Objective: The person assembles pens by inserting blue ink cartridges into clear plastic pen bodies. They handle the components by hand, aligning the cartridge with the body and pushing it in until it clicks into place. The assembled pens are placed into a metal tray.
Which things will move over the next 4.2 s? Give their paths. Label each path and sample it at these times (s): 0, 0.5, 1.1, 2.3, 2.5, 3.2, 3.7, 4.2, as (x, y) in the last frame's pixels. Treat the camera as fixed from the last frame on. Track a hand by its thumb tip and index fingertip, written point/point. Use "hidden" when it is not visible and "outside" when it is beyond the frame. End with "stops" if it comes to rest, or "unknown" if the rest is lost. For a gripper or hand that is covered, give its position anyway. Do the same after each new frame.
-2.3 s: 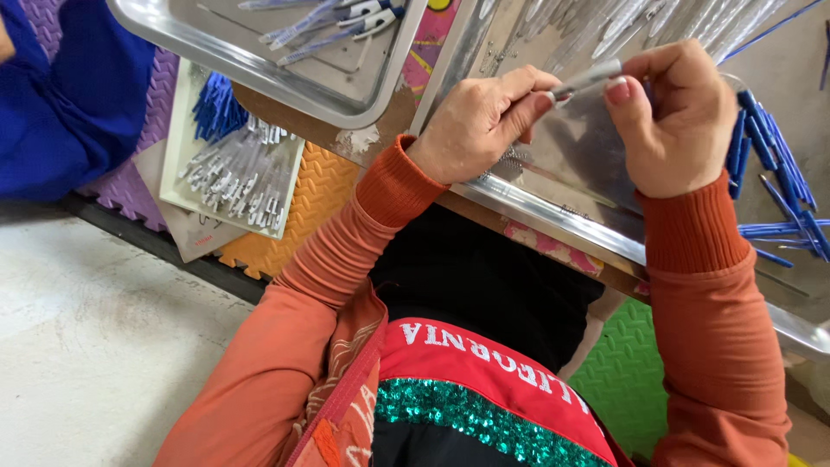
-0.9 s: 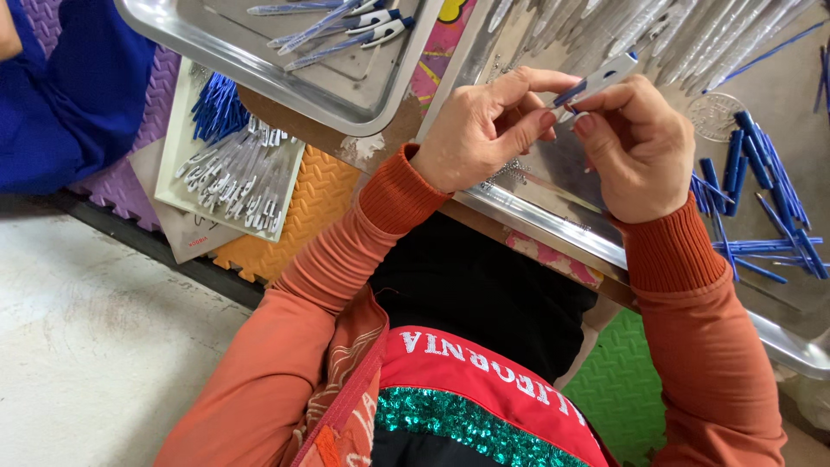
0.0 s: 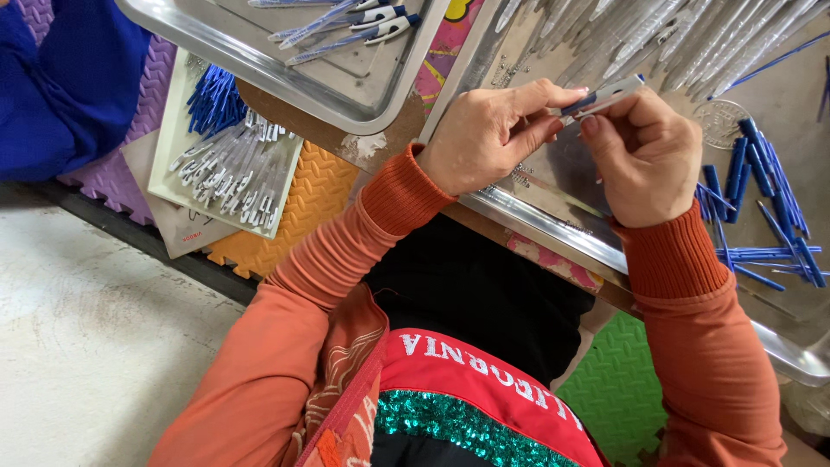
thin blue ink cartridge: hidden hidden hidden hidden (661, 107) (672, 113) (681, 111) (689, 109)
left hand: (558, 121)/(585, 93) (565, 124)/(578, 95) (562, 128)/(580, 96) (563, 131)/(578, 103) (557, 110)/(577, 94) (569, 119)/(579, 137) (567, 113)/(575, 115) (570, 121)/(582, 126)
right hand: (590, 117)/(589, 126) (591, 108)/(591, 116) (610, 110)/(602, 115) (595, 108)/(600, 117) (632, 88)/(630, 88) (630, 100)/(622, 100) (605, 105)/(601, 95) (638, 101)/(640, 108)

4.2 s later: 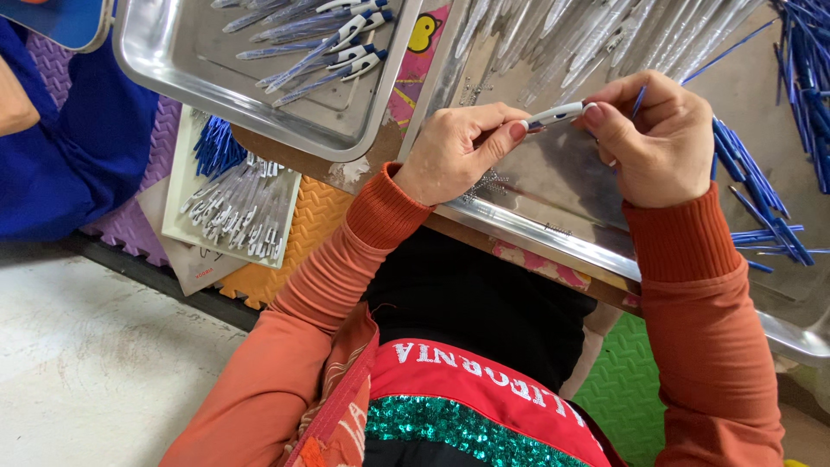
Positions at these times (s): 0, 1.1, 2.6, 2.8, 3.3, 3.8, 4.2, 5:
clear pen with white clip and blue insert: (534, 123) (549, 118) (544, 105) (549, 104) (559, 124) (558, 112) (557, 116) (556, 103)
left hand: (523, 128)/(538, 132) (523, 131)/(544, 111) (517, 123)/(529, 107) (518, 125)/(532, 108) (522, 139)/(540, 118) (525, 138)/(539, 110) (524, 138)/(540, 115) (525, 136)/(536, 103)
right hand: (589, 103)/(592, 110) (602, 88)/(606, 102) (557, 114)/(557, 118) (561, 113)/(559, 119) (566, 128)/(583, 140) (566, 117)/(567, 119) (564, 124)/(567, 129) (565, 110)/(568, 125)

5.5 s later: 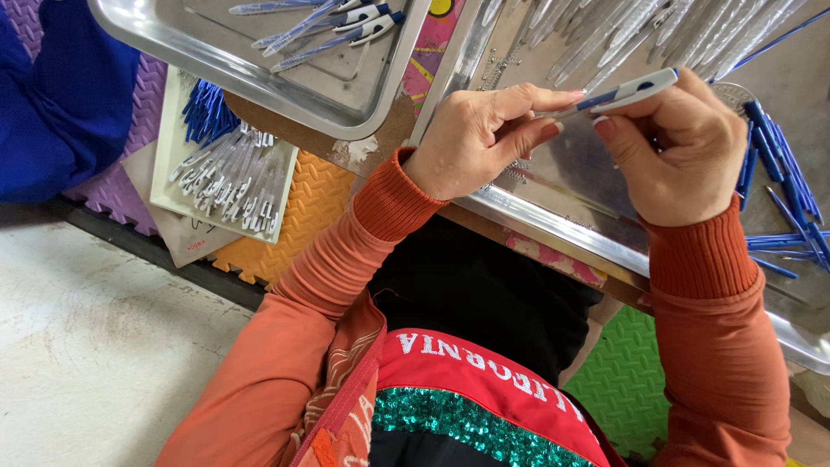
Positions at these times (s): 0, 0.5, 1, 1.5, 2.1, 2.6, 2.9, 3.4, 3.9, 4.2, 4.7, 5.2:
clear pen with white clip and blue insert: (599, 100) (600, 98) (598, 103) (596, 87) (591, 92) (589, 90) (592, 87) (575, 119) (580, 127) outside outside (817, 79)
left hand: (556, 127)/(579, 95) (557, 128)/(576, 95) (558, 126)/(575, 97) (558, 129)/(572, 90) (554, 127)/(570, 93) (555, 122)/(566, 97) (548, 111)/(564, 96) (560, 132)/(568, 115) (552, 128)/(562, 120) (558, 128)/(566, 113) (557, 126)/(563, 121) (549, 123)/(558, 120)
right hand: (605, 116)/(604, 114) (604, 109)/(604, 112) (602, 108)/(611, 123) (605, 96)/(608, 108) (603, 106)/(604, 113) (599, 99)/(597, 105) (634, 84)/(665, 40) (582, 113)/(595, 100) (580, 139)/(576, 116) (797, 44)/(776, 49) (818, 39)/(794, 57) (820, 48)/(800, 62)

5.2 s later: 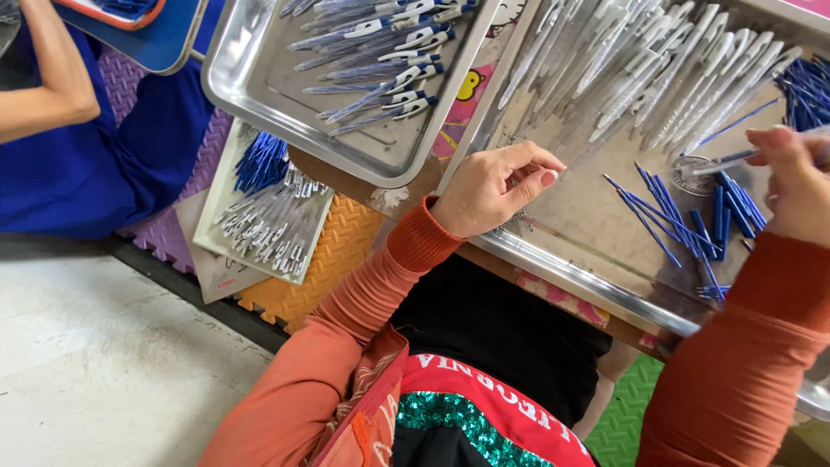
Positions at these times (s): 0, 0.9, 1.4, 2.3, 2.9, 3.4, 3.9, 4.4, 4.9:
clear pen with white clip and blue insert: (765, 152) outside (666, 210) (496, 144) (435, 95) (395, 63) (399, 59) (399, 59) hidden
thin blue ink cartridge: hidden hidden hidden (618, 261) (636, 246) (751, 267) (780, 233) (748, 194) (613, 180)
left hand: (552, 175)/(559, 174) (561, 183)/(566, 180) (558, 189)/(572, 178) (508, 165)/(514, 150) (408, 118)/(397, 33) (405, 82)/(390, 26) (556, 136)/(574, 94) (583, 122)/(598, 111) (627, 76)/(609, 84)
right hand: (766, 130)/(754, 140) outside (674, 239)/(664, 221) (612, 217)/(590, 209) (628, 212)/(616, 204) (723, 234)/(724, 218) (766, 221)/(773, 220) (733, 196)/(742, 196) (578, 188)/(574, 184)

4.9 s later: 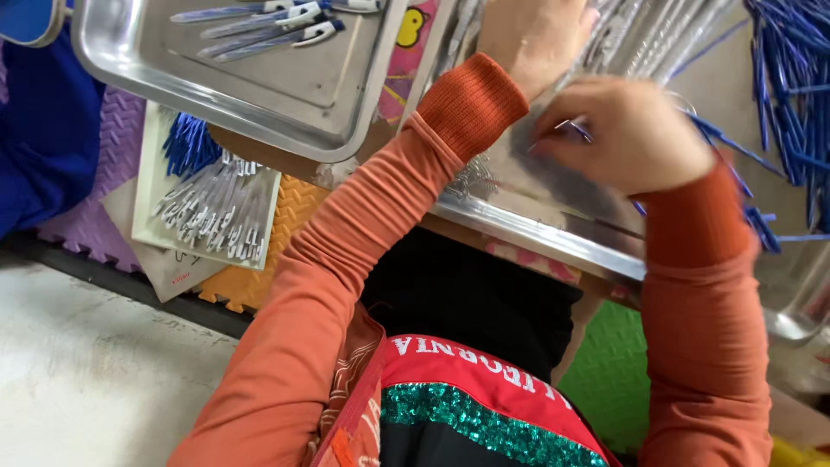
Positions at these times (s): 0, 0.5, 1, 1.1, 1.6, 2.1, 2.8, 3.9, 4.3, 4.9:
clear pen body with white clip: hidden (502, 40) (505, 111) (509, 114) (513, 128) (504, 125) (518, 123) stops
thin blue ink cartridge: (580, 131) (508, 164) (557, 142) (569, 137) (634, 107) (611, 125) hidden hidden (569, 109) (595, 99)
small metal spring: hidden hidden (502, 171) (509, 160) (549, 101) (550, 99) hidden hidden hidden hidden
left hand: (588, 6)/(569, 17) (499, 55)/(493, 41) (497, 115)/(516, 93) (496, 115)/(519, 96) (505, 125)/(529, 109) (516, 137)/(534, 101) (516, 133)/(541, 106) (518, 136)/(538, 111) stops
right hand: (543, 142)/(539, 138) (481, 175)/(498, 163) (513, 170)/(522, 161) (530, 155)/(530, 142) (575, 100)/(563, 97) (563, 98)/(559, 95) (651, 91)/(648, 87) (600, 109)/(571, 91) (588, 104)/(575, 101) (579, 83)/(576, 93)

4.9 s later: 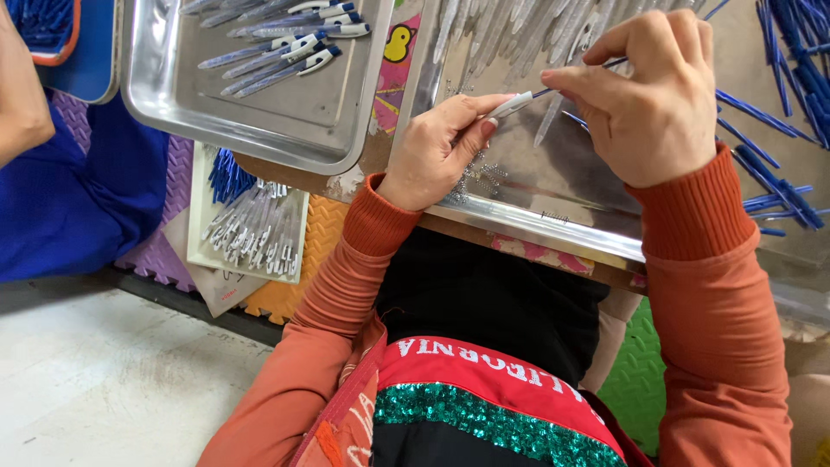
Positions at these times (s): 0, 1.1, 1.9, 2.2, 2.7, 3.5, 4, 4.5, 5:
clear pen body with white clip: (494, 114) (498, 119) (493, 120) (492, 121) (492, 118) (494, 127) (497, 134) stops
thin blue ink cartridge: (571, 79) (539, 101) hidden hidden hidden hidden hidden hidden hidden
left hand: (492, 123)/(513, 99) (496, 128)/(515, 103) (496, 127)/(518, 105) (495, 127)/(516, 103) (494, 125)/(516, 101) (488, 136)/(513, 99) (491, 141)/(514, 98) stops
right hand: (553, 66)/(550, 75) (681, 76)/(686, 74) (577, 68)/(608, 44) (592, 59)/(623, 37) (591, 59)/(621, 42) (568, 69)/(598, 52) (580, 56)/(582, 58) (607, 39)/(609, 45) (588, 49)/(600, 60)

